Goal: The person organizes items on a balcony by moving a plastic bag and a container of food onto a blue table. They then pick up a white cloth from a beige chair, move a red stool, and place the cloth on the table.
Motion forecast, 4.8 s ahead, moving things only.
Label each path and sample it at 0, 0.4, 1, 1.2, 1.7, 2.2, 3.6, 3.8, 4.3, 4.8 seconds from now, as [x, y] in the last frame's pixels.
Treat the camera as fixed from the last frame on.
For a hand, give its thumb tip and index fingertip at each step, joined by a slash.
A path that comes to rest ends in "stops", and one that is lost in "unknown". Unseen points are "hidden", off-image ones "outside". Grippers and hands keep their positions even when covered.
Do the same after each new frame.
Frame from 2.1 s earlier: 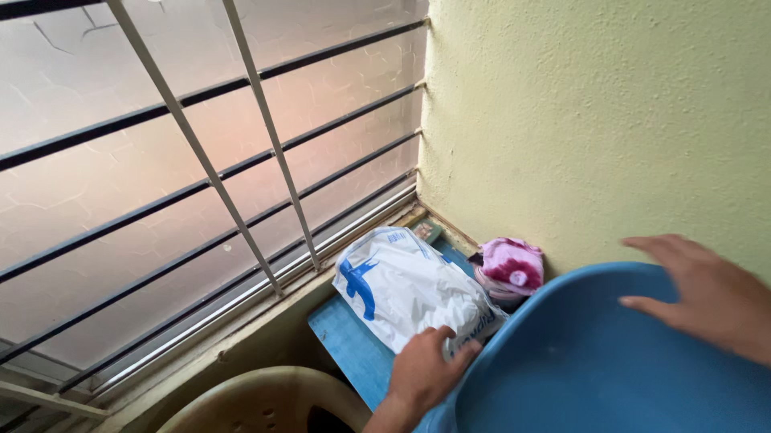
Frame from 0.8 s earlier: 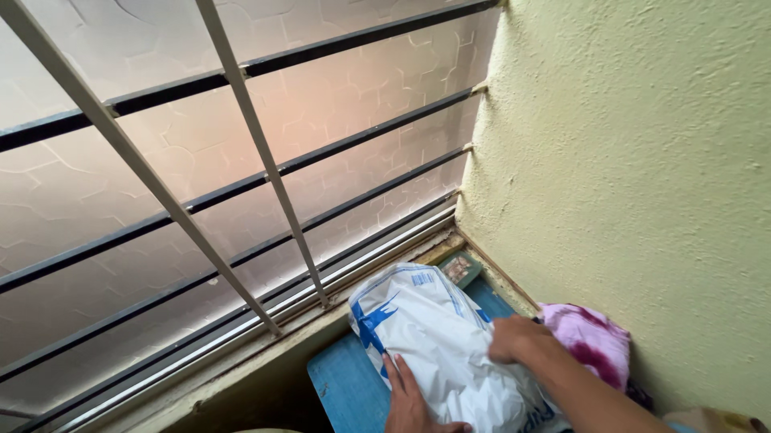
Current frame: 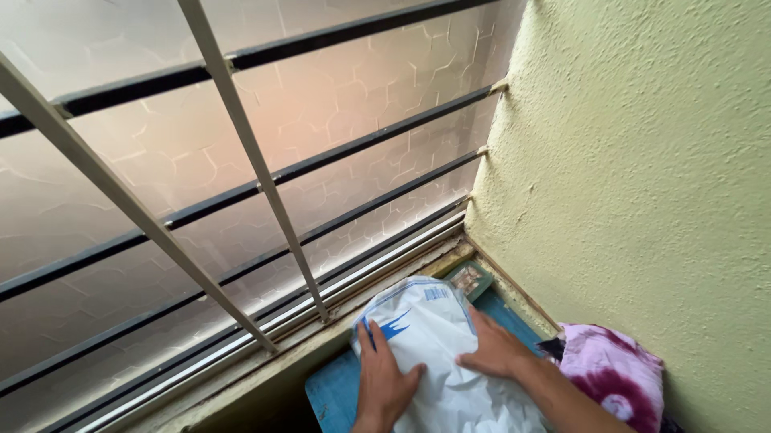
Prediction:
white and blue plastic bag: [440, 367] [444, 361] [449, 365] [444, 366] [449, 375] [458, 386] [453, 371] stops
left hand: [424, 366]/[367, 318] [430, 379]/[372, 310] [450, 412]/[404, 343] [471, 424]/[417, 361] outside/[426, 381] outside/[423, 369] [439, 371]/[380, 315] [444, 398]/[387, 314] [436, 408]/[384, 314] [439, 408]/[384, 315]
right hand: [460, 358]/[475, 307] [459, 365]/[471, 319] [489, 329]/[492, 318] [509, 370]/[513, 364] [510, 372]/[515, 368] [511, 430]/[527, 402] [450, 356]/[476, 316] [449, 364]/[476, 317] [453, 372]/[481, 315] [453, 385]/[481, 316]

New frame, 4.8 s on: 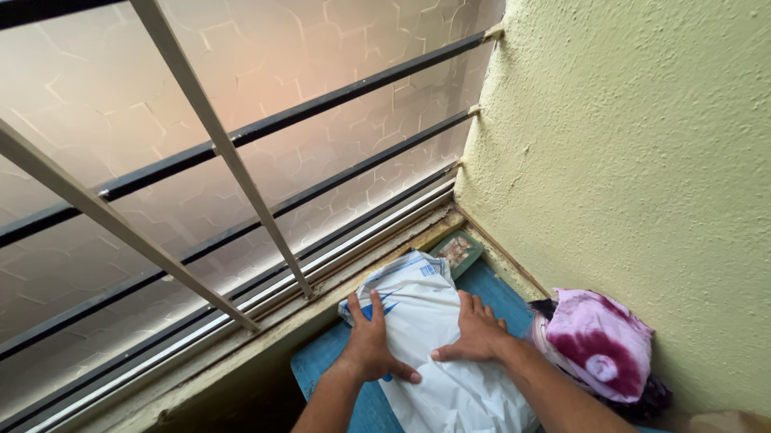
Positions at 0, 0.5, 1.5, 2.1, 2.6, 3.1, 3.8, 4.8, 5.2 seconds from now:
white and blue plastic bag: [431, 350] [431, 356] [426, 361] [416, 348] [415, 351] [416, 332] [414, 325] [402, 417] [397, 399]
small green food container: [457, 251] [457, 251] [457, 251] [457, 251] [457, 251] [457, 252] [461, 244] [409, 330] [436, 293]
left hand: [420, 385]/[365, 291] [421, 387]/[366, 291] [378, 364]/[372, 330] [377, 378]/[364, 352] [453, 386]/[394, 318] [407, 324]/[398, 312] [396, 317]/[390, 314] outside/[359, 383] outside/[362, 353]
right hand: [435, 361]/[466, 291] [437, 360]/[467, 290] [456, 347]/[471, 353] [458, 353]/[464, 354] [457, 264]/[477, 255] [423, 268]/[455, 236] [450, 269]/[465, 213] [407, 372]/[471, 330] [430, 421]/[479, 400]

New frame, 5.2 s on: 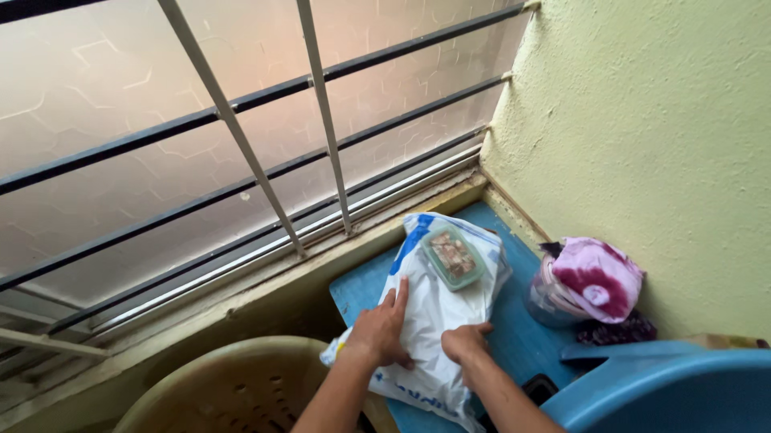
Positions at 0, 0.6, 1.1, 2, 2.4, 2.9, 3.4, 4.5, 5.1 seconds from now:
white and blue plastic bag: [428, 319] [428, 262] [425, 254] [431, 260] [429, 246] [435, 251] [444, 239] [446, 245] [453, 235]
small green food container: [453, 256] [453, 256] [453, 256] [453, 256] [453, 256] [487, 226] [499, 216] [509, 195] [596, 227]
left hand: [410, 374]/[402, 276] [393, 281]/[378, 246] [432, 303]/[424, 267] [466, 335]/[468, 296] [422, 291]/[413, 261] [397, 245]/[348, 230] [404, 233]/[360, 231] [418, 274]/[418, 255] [450, 300]/[407, 249]
right hand: [454, 341]/[496, 330] [447, 278]/[457, 295] [514, 251]/[522, 248] [531, 246]/[529, 252] [517, 206]/[524, 202] [463, 234]/[485, 201] [474, 225]/[498, 193] [483, 223]/[511, 171] [589, 261]/[564, 207]

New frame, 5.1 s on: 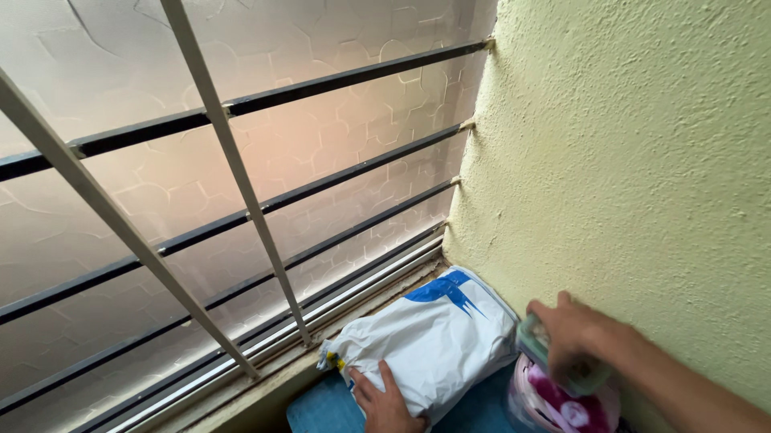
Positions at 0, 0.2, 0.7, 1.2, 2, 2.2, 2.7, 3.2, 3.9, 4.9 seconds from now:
small green food container: [560, 355] [571, 378] [569, 373] [587, 371] [563, 340] [561, 339] [561, 339] [562, 336] [566, 334] [554, 325]
jar covered with pink floral cloth: [563, 401] [563, 401] [586, 417] [582, 406] [548, 375] [555, 377] [557, 381] [550, 384] [556, 371] [559, 364]
left hand: [426, 421]/[377, 361] [434, 430]/[377, 367] outside/[511, 345] [534, 399]/[529, 393] [502, 368]/[485, 365] [520, 371]/[492, 355] [520, 372]/[499, 355] [493, 365]/[485, 345] [560, 389]/[538, 327] [553, 390]/[533, 323]
right hand: [561, 387]/[530, 318] [575, 421]/[533, 334] [574, 388]/[548, 313] [594, 410]/[528, 337] [571, 389]/[531, 323] [557, 385]/[532, 318] [551, 373]/[531, 325] [553, 376]/[529, 326] [551, 387]/[536, 325] outside

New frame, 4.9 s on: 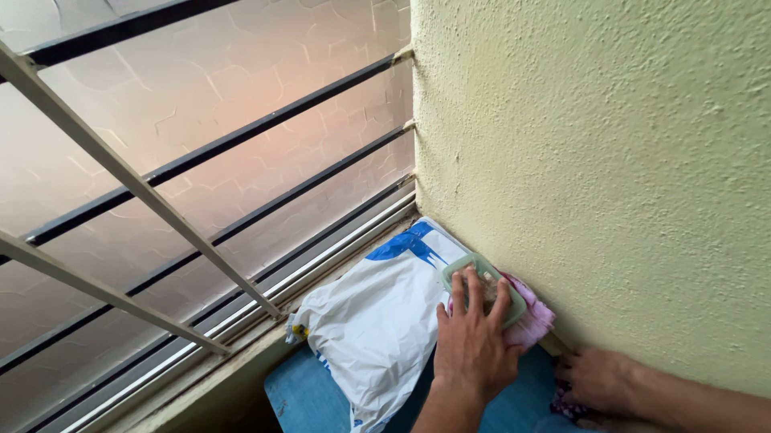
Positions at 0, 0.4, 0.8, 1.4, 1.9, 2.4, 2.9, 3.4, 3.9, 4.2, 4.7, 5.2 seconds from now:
dark purple patterned cloth: [570, 401] [574, 392] [596, 378] [506, 254] [477, 247] [514, 271] [548, 313] [537, 299] [539, 299] [538, 297] [532, 288] [532, 286]
left hand: [523, 351]/[501, 280] [522, 353]/[501, 282] [524, 351]/[502, 280] [501, 344]/[498, 281] [498, 330]/[497, 283] [502, 333]/[502, 284] [508, 347]/[503, 281] [510, 349]/[508, 281] [514, 363]/[507, 286] stops
right hand: [591, 405]/[583, 396] [584, 380]/[578, 370] [605, 343]/[596, 343] [538, 278]/[539, 274] [497, 273]/[497, 273] [544, 321]/[548, 318] [595, 383]/[596, 373] [558, 381]/[553, 359] [555, 384]/[563, 386] [568, 392]/[568, 383] [552, 359]/[553, 346] [563, 369]/[558, 342]

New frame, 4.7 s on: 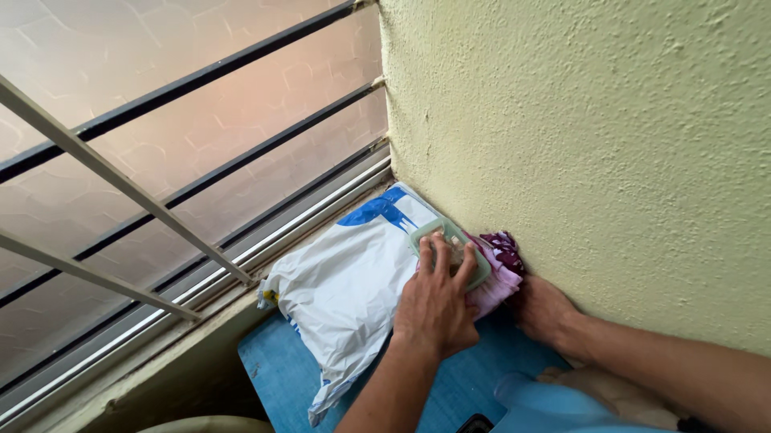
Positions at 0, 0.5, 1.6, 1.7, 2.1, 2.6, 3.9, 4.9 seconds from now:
dark purple patterned cloth: [504, 253] [501, 248] [498, 245] [496, 244] [487, 242] stops
large blue plastic tub: [560, 413] [560, 413] hidden hidden hidden outside outside outside
left hand: [469, 319]/[468, 243] [468, 320]/[468, 243] [476, 318]/[471, 240] [476, 319]/[471, 242] [477, 302]/[459, 239] [603, 355]/[573, 372] outside/[586, 408] outside
right hand: [521, 321]/[523, 309] [527, 328]/[524, 303] [526, 314]/[515, 306] [519, 309]/[504, 302] [589, 370]/[560, 349] [746, 431]/[741, 428] outside/[653, 395] outside/[693, 431]

